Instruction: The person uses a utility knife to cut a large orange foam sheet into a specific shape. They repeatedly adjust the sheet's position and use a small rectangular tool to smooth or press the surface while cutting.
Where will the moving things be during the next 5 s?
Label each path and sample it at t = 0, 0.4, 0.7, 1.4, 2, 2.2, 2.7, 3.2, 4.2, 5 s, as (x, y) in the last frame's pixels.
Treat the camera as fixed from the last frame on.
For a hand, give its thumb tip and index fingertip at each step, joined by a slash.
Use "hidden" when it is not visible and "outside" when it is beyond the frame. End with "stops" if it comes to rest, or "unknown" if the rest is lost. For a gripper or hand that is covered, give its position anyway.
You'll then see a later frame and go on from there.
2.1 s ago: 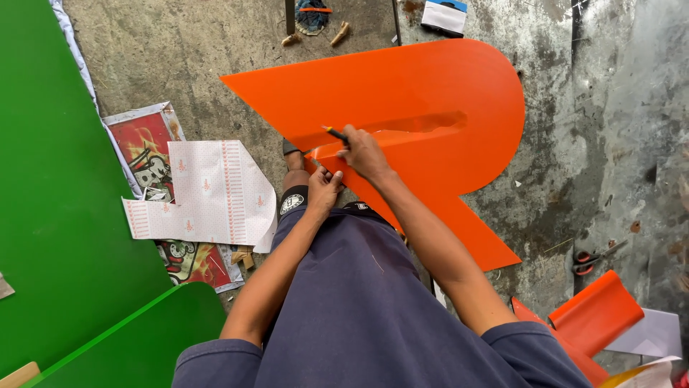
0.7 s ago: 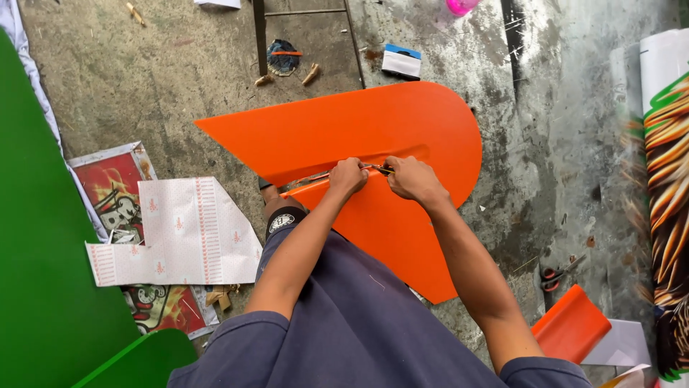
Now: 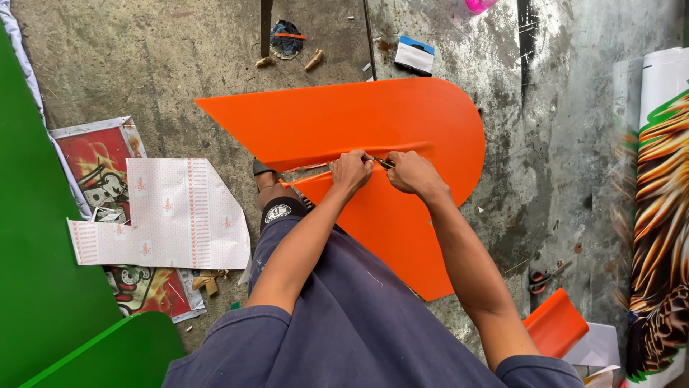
large orange R-shaped sheet: (393, 138) (393, 139) (394, 138) (401, 168) (399, 173) (399, 173) (397, 177) stops
yellow and black utility knife: (384, 163) (384, 169) (403, 166) (392, 178) (386, 165) (385, 164) (382, 163) (385, 159) (382, 159) (370, 158)
right hand: (395, 174)/(390, 165) (392, 176)/(387, 172) (409, 177)/(405, 167) (390, 186)/(392, 173) (381, 169)/(385, 165) (384, 169)/(388, 164) (379, 169)/(382, 164) (384, 169)/(383, 165) (378, 169)/(378, 165) (365, 161)/(371, 164)

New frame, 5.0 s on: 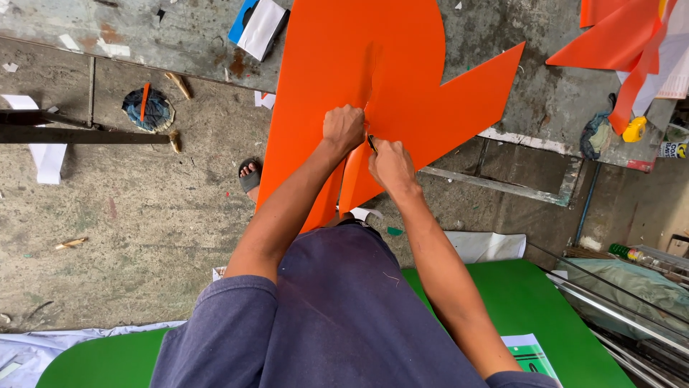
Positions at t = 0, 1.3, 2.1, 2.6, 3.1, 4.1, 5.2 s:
large orange R-shaped sheet: (388, 99) (390, 106) (386, 100) (365, 100) (363, 91) (367, 100) (378, 103)
yellow and black utility knife: (372, 143) (417, 192) (415, 135) (393, 132) (387, 131) (394, 124) (371, 216)
left hand: (355, 127)/(354, 129) (341, 167)/(338, 157) (372, 143)/(363, 142) (375, 144)/(355, 129) (364, 133)/(353, 122) (370, 146)/(361, 134) (338, 115)/(348, 117)
right hand: (378, 156)/(376, 140) (426, 206)/(424, 183) (416, 146)/(412, 126) (393, 139)/(391, 126) (387, 137)/(386, 123) (395, 126)/(393, 117) (365, 230)/(370, 220)

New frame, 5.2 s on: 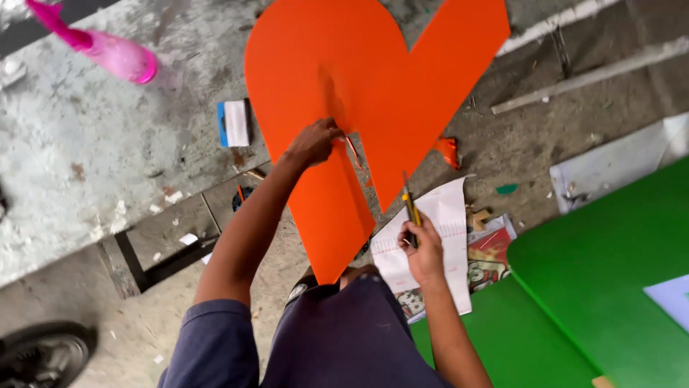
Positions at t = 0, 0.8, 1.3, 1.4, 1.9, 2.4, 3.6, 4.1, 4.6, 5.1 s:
large orange R-shaped sheet: (357, 110) (357, 109) (352, 99) (349, 98) (349, 92) (357, 95) (358, 96) (358, 97) (351, 95) (348, 86)
yellow and black utility knife: (410, 208) (383, 234) (310, 170) (308, 162) (316, 185) (324, 202) (333, 216) (375, 278) (357, 178) (345, 149)
left hand: (330, 143)/(341, 138) (337, 138)/(345, 135) (332, 102)/(325, 64) (327, 99)/(323, 63) (329, 98)/(324, 62) (329, 98)/(324, 60) (330, 98)/(325, 60) (329, 99)/(323, 59) (344, 143)/(350, 149) (344, 139)/(354, 147)
right hand: (410, 224)/(412, 213) (368, 234)/(373, 245) (318, 180)/(326, 175) (317, 172)/(324, 167) (328, 192)/(335, 191) (335, 210)/(340, 210) (343, 225)/(349, 223) (374, 279)/(380, 281) (359, 187)/(362, 177) (348, 164)/(346, 151)

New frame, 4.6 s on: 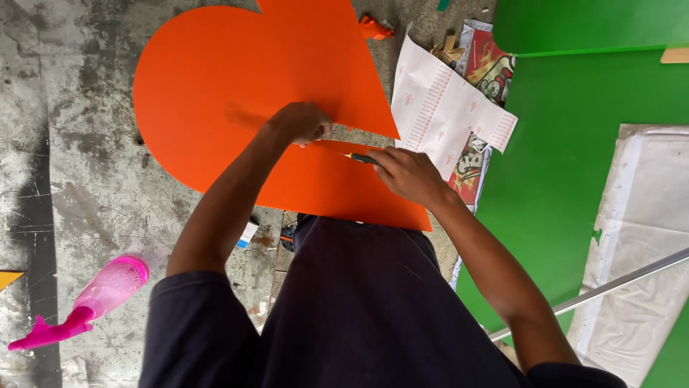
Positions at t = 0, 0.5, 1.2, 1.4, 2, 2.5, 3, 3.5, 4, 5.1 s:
large orange R-shaped sheet: (280, 102) (271, 101) (266, 104) (265, 105) (265, 105) (266, 106) (270, 102) (279, 100) (284, 103) (286, 105)
yellow and black utility knife: (366, 160) (331, 149) (334, 146) (337, 147) (327, 146) (332, 149) (391, 162) (470, 163) (388, 140) (316, 146)
left hand: (317, 138)/(326, 136) (315, 137)/(327, 133) (314, 139)/(324, 131) (314, 139)/(323, 131) (314, 139)/(321, 134) (314, 140)/(322, 134) (314, 138)/(322, 133) (327, 141)/(343, 141) (348, 185)/(345, 160) (370, 184)/(368, 160)
right hand: (376, 165)/(368, 154) (347, 157)/(332, 150) (343, 151)/(330, 147) (344, 149)/(330, 145) (339, 152)/(322, 145) (347, 154)/(330, 149) (404, 168)/(391, 164) (470, 174)/(467, 157) (385, 149)/(391, 128) (313, 153)/(312, 140)

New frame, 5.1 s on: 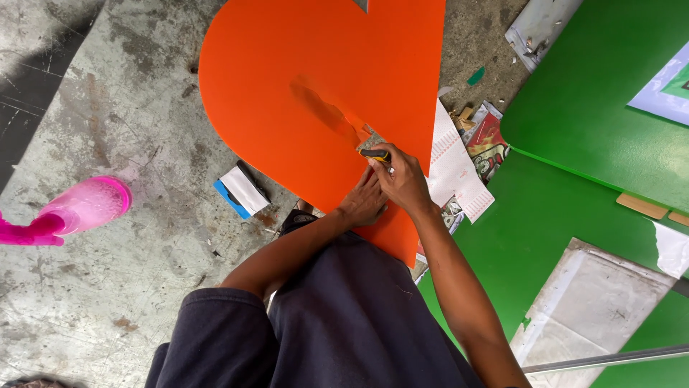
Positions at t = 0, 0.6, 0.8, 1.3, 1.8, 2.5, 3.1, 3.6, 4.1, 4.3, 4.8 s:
large orange R-shaped sheet: (344, 105) (345, 106) (345, 107) (346, 107) (346, 104) (343, 102) (348, 110) (443, 109) (488, 193) (460, 192) (616, 159)
yellow and black utility knife: (376, 155) (381, 158) (385, 156) (373, 153) (371, 150) (436, 200) (450, 131) (478, 214) outside outside outside
left hand: (388, 208)/(393, 185) (387, 207)/(392, 187) (363, 200)/(366, 173) (352, 180)/(352, 155) (351, 179)/(351, 154) (348, 180)/(351, 151) (315, 206)/(318, 205) (313, 267)/(322, 270) outside outside outside
right hand: (371, 161)/(373, 148) (376, 163)/(378, 150) (381, 162)/(383, 151) (367, 158)/(369, 147) (367, 155)/(366, 143) (427, 208)/(429, 203) (426, 132)/(445, 129) (460, 204)/(478, 210) outside outside outside

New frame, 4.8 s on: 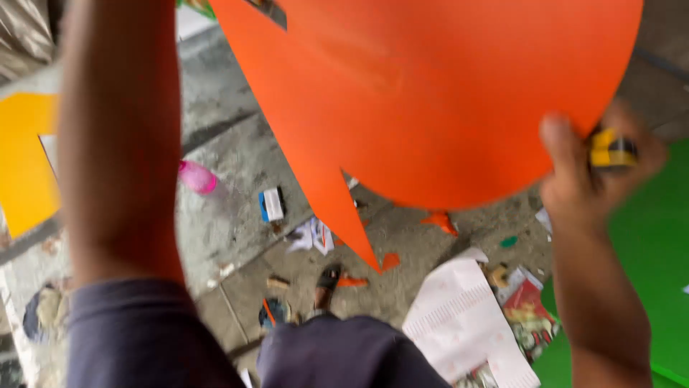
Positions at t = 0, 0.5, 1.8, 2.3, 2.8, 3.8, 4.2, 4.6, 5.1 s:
large orange R-shaped sheet: (371, 81) (380, 155) (338, 179) (343, 185) (345, 187) (336, 161) (351, 167) (379, 177) (360, 197)
yellow and black utility knife: (610, 150) (490, 102) (432, 224) (418, 170) (421, 176) (427, 142) (439, 156) (468, 176) (443, 207)
left hand: (215, 61)/(175, 61) (331, 201)/(337, 210) (292, 163)/(275, 153) unknown
right hand: (555, 125)/(614, 125) (460, 92)/(470, 110) (415, 207)/(422, 216) (403, 170)/(407, 171) (404, 176)/(409, 177) (408, 144)/(408, 139) (423, 158)/(419, 150) (454, 177)/(457, 174) (429, 209)/(433, 207)

